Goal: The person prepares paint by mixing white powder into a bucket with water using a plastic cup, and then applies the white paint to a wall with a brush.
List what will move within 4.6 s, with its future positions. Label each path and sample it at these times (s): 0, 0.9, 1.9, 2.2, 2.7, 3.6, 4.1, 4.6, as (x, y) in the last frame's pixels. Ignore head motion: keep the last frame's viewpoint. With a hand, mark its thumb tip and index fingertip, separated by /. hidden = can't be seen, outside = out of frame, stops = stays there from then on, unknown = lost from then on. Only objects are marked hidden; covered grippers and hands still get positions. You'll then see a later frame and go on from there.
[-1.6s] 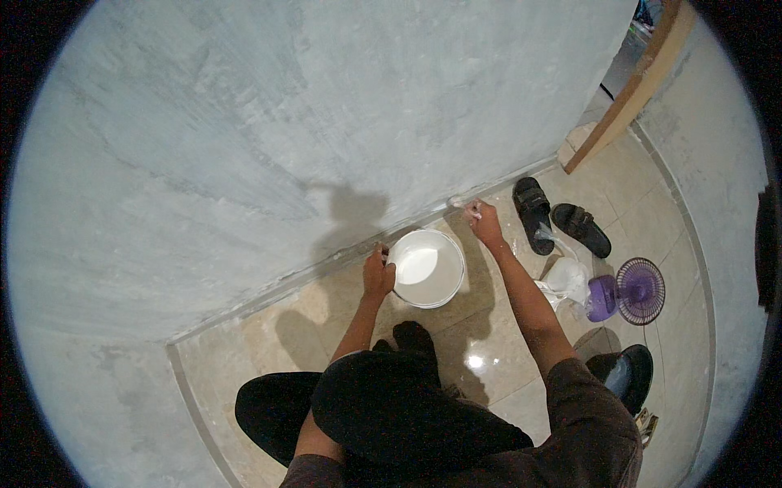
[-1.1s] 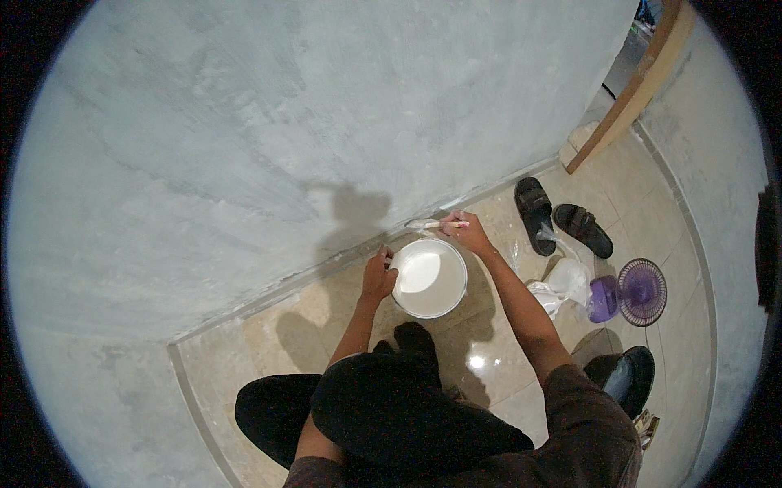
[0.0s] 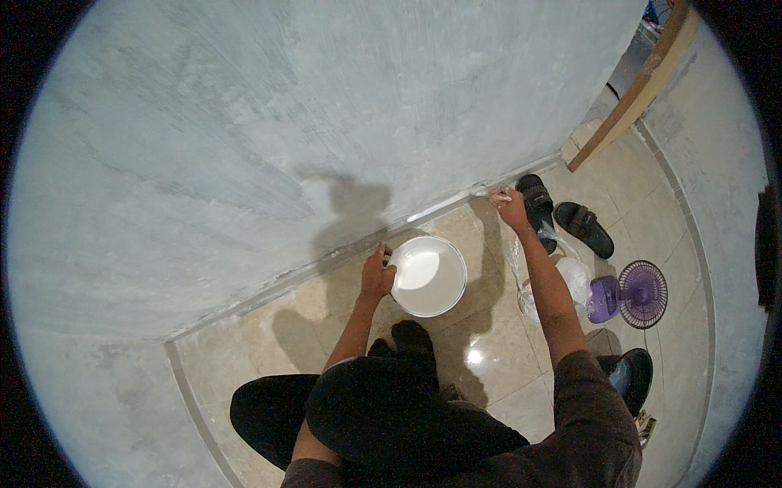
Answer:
white paint bucket: (426, 277) (427, 275) (428, 275) (435, 269) (458, 275) (454, 268) (452, 271) (437, 270)
wooden-handled paintbrush: (490, 193) (504, 185) (485, 201) (514, 231) (459, 267) (480, 250) (468, 257) (500, 223)
left hand: (391, 267)/(389, 251) (391, 264)/(389, 250) (393, 266)/(390, 252) (399, 262)/(396, 249) (428, 259)/(428, 246) (416, 257)/(415, 243) (418, 260)/(416, 246) (406, 256)/(402, 245)
right hand: (495, 196)/(494, 195) (505, 190)/(507, 187) (488, 205)/(490, 203) (519, 234)/(519, 234) (469, 276)/(468, 267) (493, 253)/(486, 257) (470, 252)/(468, 254) (520, 228)/(506, 228)

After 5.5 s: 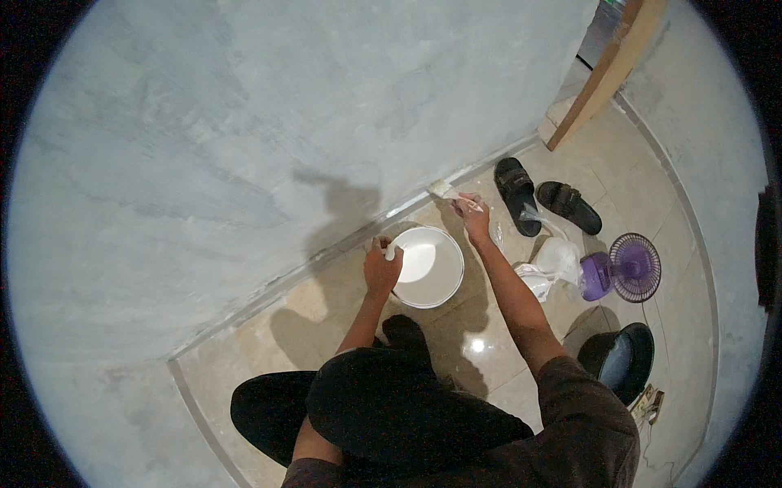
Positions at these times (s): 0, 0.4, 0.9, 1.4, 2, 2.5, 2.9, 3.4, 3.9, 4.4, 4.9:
white paint bucket: (424, 267) (423, 268) (424, 267) (425, 267) (348, 297) (327, 316) (331, 315) (345, 299) (368, 290) (358, 296) (348, 300)
wooden-handled paintbrush: (453, 195) (450, 194) (437, 202) (446, 191) (368, 235) (326, 264) (350, 247) (391, 225) (437, 200) (391, 229) (346, 248)
left hand: (398, 248)/(388, 241) (399, 247)/(390, 242) (395, 249)/(390, 242) (392, 250)/(390, 241) (315, 286)/(312, 279) (294, 311)/(290, 305) (299, 311)/(294, 304) (312, 292)/(308, 284) (330, 281)/(326, 273) (323, 288)/(318, 279) (314, 294)/(310, 286)
right hand: (463, 197)/(466, 192) (455, 196)/(458, 193) (443, 203)/(447, 198) (450, 191)/(453, 188) (379, 238)/(381, 231) (324, 266)/(328, 261) (350, 254)/(354, 247) (391, 232)/(396, 224) (434, 205)/(439, 200) (390, 236)/(394, 226) (347, 253)/(348, 246)

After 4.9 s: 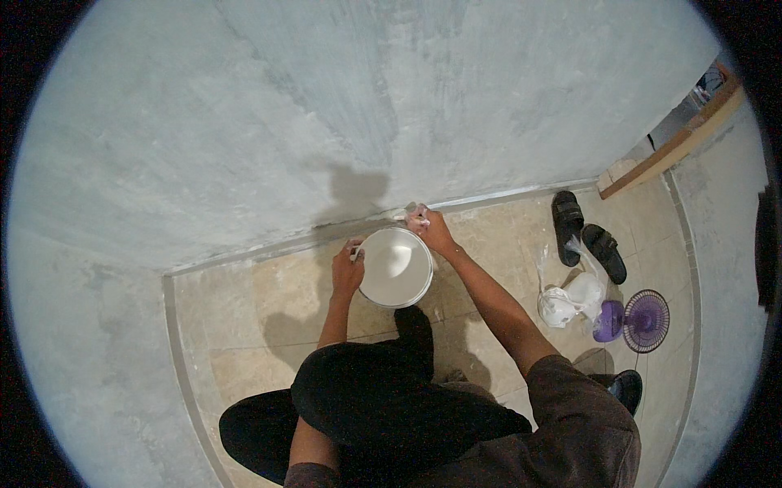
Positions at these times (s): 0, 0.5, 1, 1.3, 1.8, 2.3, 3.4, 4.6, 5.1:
white paint bucket: (393, 267) (395, 269) (399, 269) (391, 271) (368, 284) (370, 280) (442, 255) (412, 259) (385, 259)
wooden-handled paintbrush: (409, 217) (472, 206) (486, 207) (449, 213) (365, 226) (396, 221) (545, 194) (430, 259) (379, 263)
left hand: (361, 251)/(359, 242) (366, 250)/(364, 242) (368, 250)/(365, 242) (355, 254)/(353, 247) (331, 270)/(329, 262) (338, 263)/(337, 255) (413, 236)/(411, 226) (378, 256)/(376, 243) (353, 265)/(346, 252)
right hand: (409, 221)/(411, 216) (476, 212)/(479, 207) (484, 212)/(490, 206) (440, 221)/(448, 209) (362, 234)/(366, 226) (395, 226)/(400, 220) (549, 196)/(552, 197) (435, 261)/(436, 256) (381, 280)/(382, 271)

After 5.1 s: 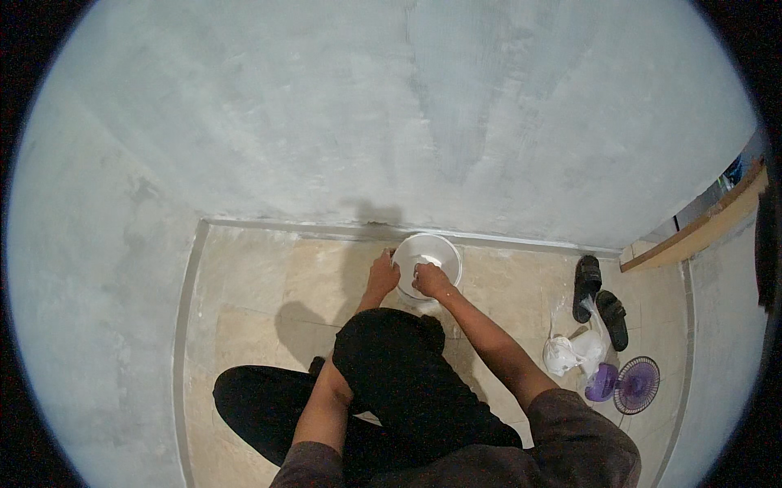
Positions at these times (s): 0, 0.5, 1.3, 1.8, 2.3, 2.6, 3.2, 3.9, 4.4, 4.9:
white paint bucket: (426, 266) (425, 266) (368, 274) (362, 270) (357, 273) (356, 277) (350, 260) (339, 271) (335, 274) (334, 277)
wooden-handled paintbrush: (419, 268) (430, 261) (367, 263) (369, 257) (360, 255) (361, 261) (358, 247) (360, 254) (371, 240) (333, 192)
left hand: (397, 262)/(395, 250) (390, 265)/(387, 252) (336, 273)/(333, 261) (337, 263)/(343, 248) (333, 268)/(341, 254) (331, 269)/(341, 256) (325, 251)/(340, 235) (314, 255)/(336, 236) (308, 258)/(332, 238) (307, 261)/(324, 235)
right hand: (416, 283)/(420, 277) (432, 262)/(437, 258) (369, 264)/(375, 258) (370, 260)/(376, 257) (362, 261)/(367, 258) (361, 263)/(365, 260) (359, 250)/(366, 249) (373, 255)/(373, 260) (384, 244)/(382, 245) (331, 198)/(341, 198)

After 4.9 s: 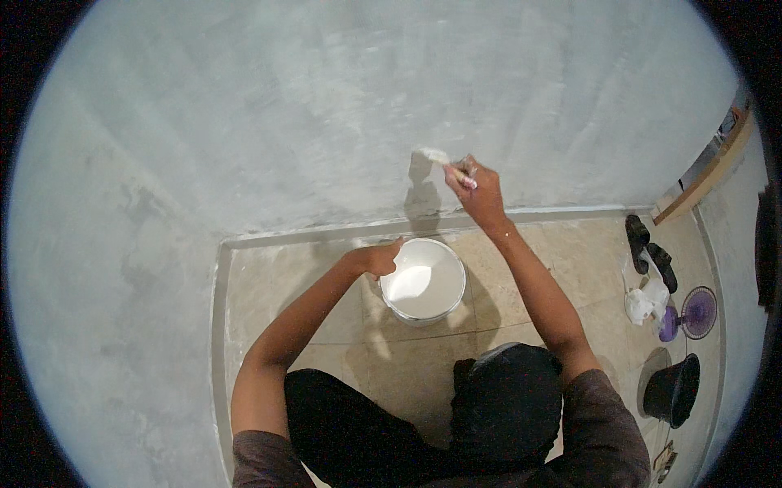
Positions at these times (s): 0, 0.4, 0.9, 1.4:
wooden-handled paintbrush: (446, 166) (432, 183) (459, 127) (488, 133)
right hand: (445, 173)/(456, 174) (433, 204)/(440, 199) (457, 145)/(466, 142) (482, 141)/(492, 138)

